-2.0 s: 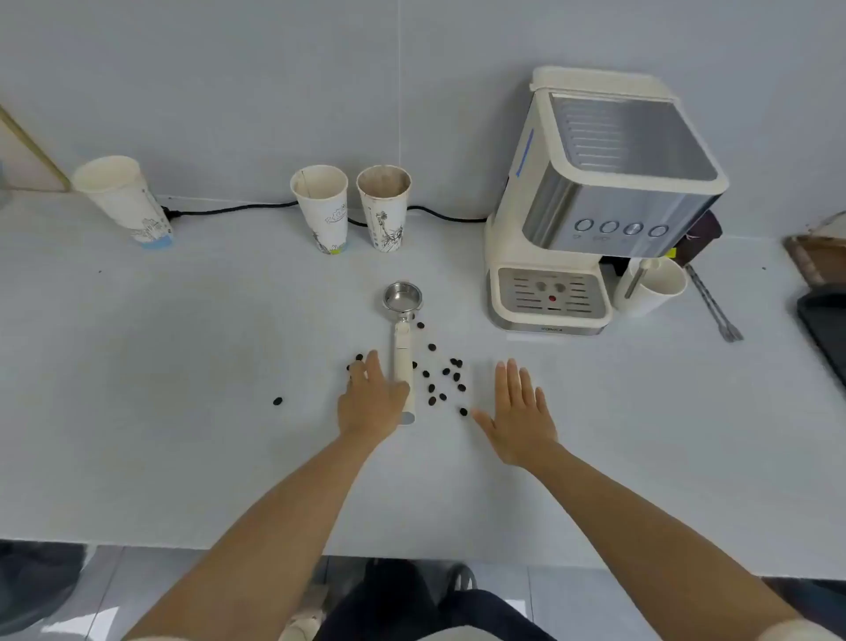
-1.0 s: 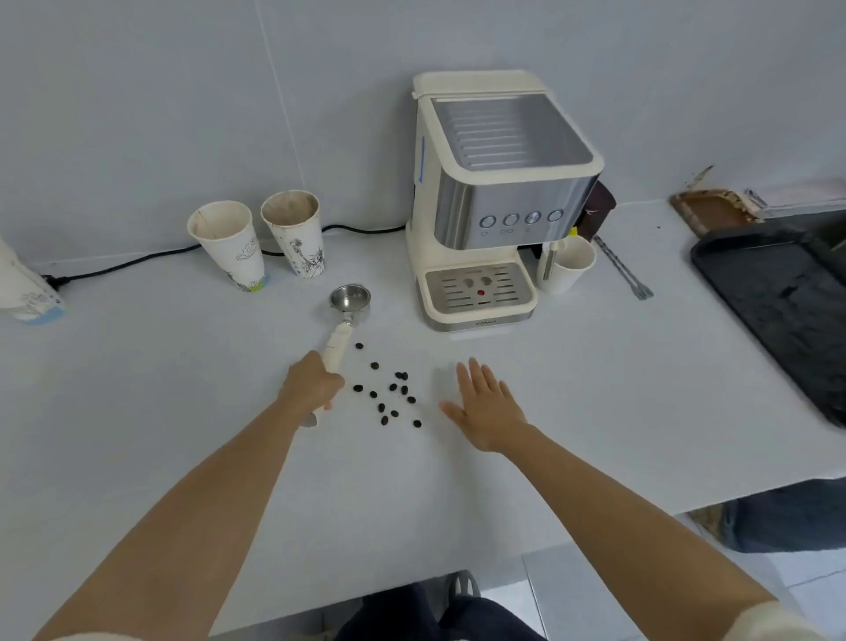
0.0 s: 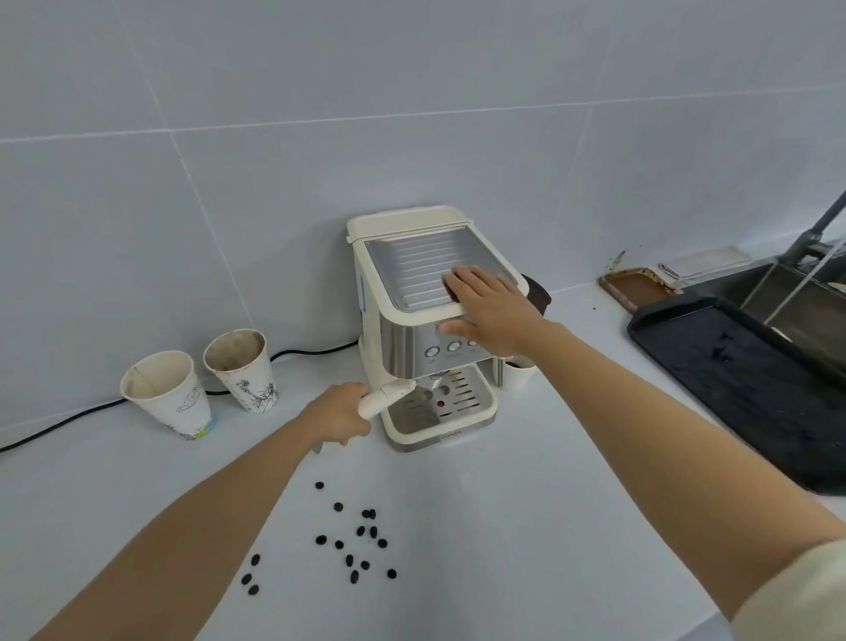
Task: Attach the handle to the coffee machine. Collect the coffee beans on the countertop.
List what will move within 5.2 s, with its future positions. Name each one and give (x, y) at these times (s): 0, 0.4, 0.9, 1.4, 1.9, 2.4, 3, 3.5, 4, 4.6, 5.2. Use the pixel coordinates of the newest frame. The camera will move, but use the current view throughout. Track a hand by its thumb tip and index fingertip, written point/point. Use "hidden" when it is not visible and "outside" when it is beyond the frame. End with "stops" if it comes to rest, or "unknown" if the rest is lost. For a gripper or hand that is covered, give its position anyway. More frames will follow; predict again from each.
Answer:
cream-handled portafilter: (378, 400) (383, 390) (373, 390) (385, 393) (387, 386) (399, 393) (436, 398) (457, 394) (452, 397) (455, 408) (455, 408)
left hand: (363, 432)/(368, 413) (375, 416)/(377, 402) (370, 416)/(368, 401) (379, 419)/(380, 403) (383, 408)/(388, 392) (396, 415)/(392, 395) (448, 430)/(436, 412) (476, 424)/(460, 406) (464, 413)/(438, 404) (262, 476)/(196, 451) outside
right hand: (438, 322)/(445, 278) (437, 322)/(444, 273) (437, 322)/(444, 272) (436, 323)/(443, 271) (437, 322)/(444, 273) (437, 322)/(444, 272) (435, 322)/(443, 274) (435, 321)/(437, 274) (430, 321)/(437, 278) (311, 412)/(319, 339) (330, 595)/(351, 504)

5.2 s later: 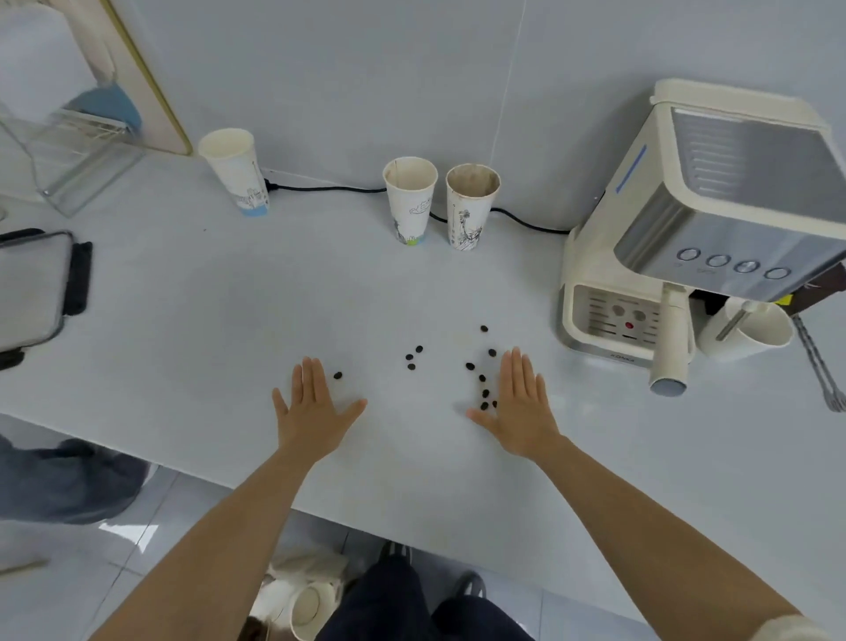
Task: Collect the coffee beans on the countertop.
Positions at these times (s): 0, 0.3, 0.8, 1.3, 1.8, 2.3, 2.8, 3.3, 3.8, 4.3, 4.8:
dark coffee beans: (478, 373) (492, 380) (474, 361) (455, 345) (446, 364) (446, 365) (470, 355) (495, 346) (495, 346) (411, 414) (396, 406)
left hand: (360, 397)/(310, 358) (364, 403)/(315, 368) (423, 375)/(390, 329) (462, 354)/(448, 315) (444, 385)/(431, 338) (382, 359)/(407, 374) (403, 372)/(428, 380) (413, 372)/(443, 382) (437, 390)/(467, 392) (420, 388)/(447, 390) (403, 382)/(429, 381)
right hand: (467, 404)/(510, 354) (481, 434)/(530, 394) (466, 378)/(507, 350) (462, 341)/(475, 314) (431, 366)/(448, 336) (434, 373)/(450, 359) (445, 379)/(455, 378) (435, 362)/(454, 372) (411, 381)/(430, 397) (484, 358)/(489, 340) (464, 378)/(480, 369)

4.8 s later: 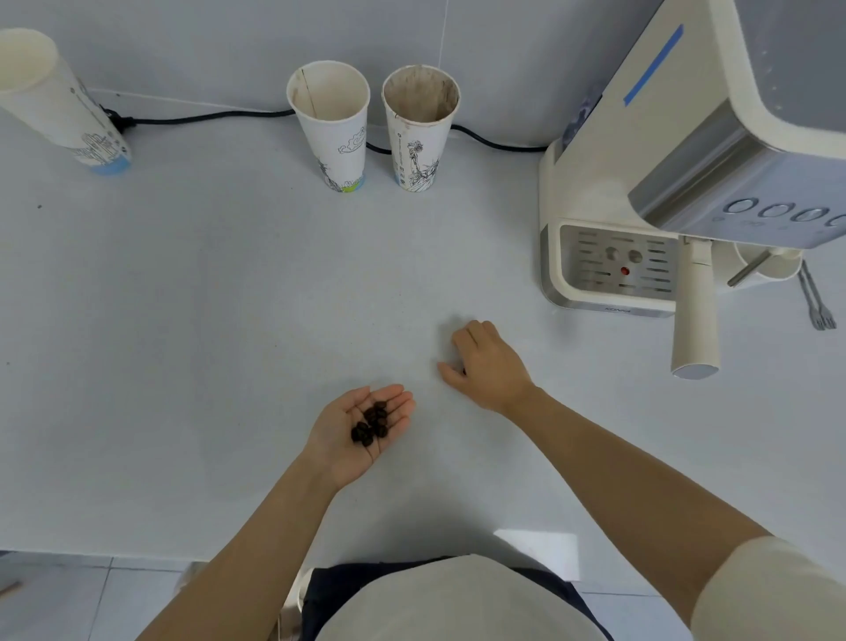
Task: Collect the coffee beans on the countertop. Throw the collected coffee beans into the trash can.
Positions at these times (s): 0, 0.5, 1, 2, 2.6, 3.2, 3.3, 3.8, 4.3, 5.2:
dark coffee beans: (370, 424) (375, 424) (391, 414) (402, 458) (362, 506) (273, 562) (260, 587) outside outside (314, 597)
left hand: (372, 388)/(407, 392) (379, 391)/(413, 395) (393, 382)/(428, 387) (405, 422)/(434, 431) (356, 470)/(392, 474) (249, 520)/(259, 542) (230, 550)/(238, 565) outside outside (310, 608)/(317, 590)
right hand: (444, 363)/(460, 348) (438, 341)/(459, 373) (450, 346)/(469, 375) (409, 399)/(416, 410) (481, 404)/(469, 403) (285, 530)/(264, 537) (266, 554)/(235, 575) outside outside (305, 588)/(312, 598)

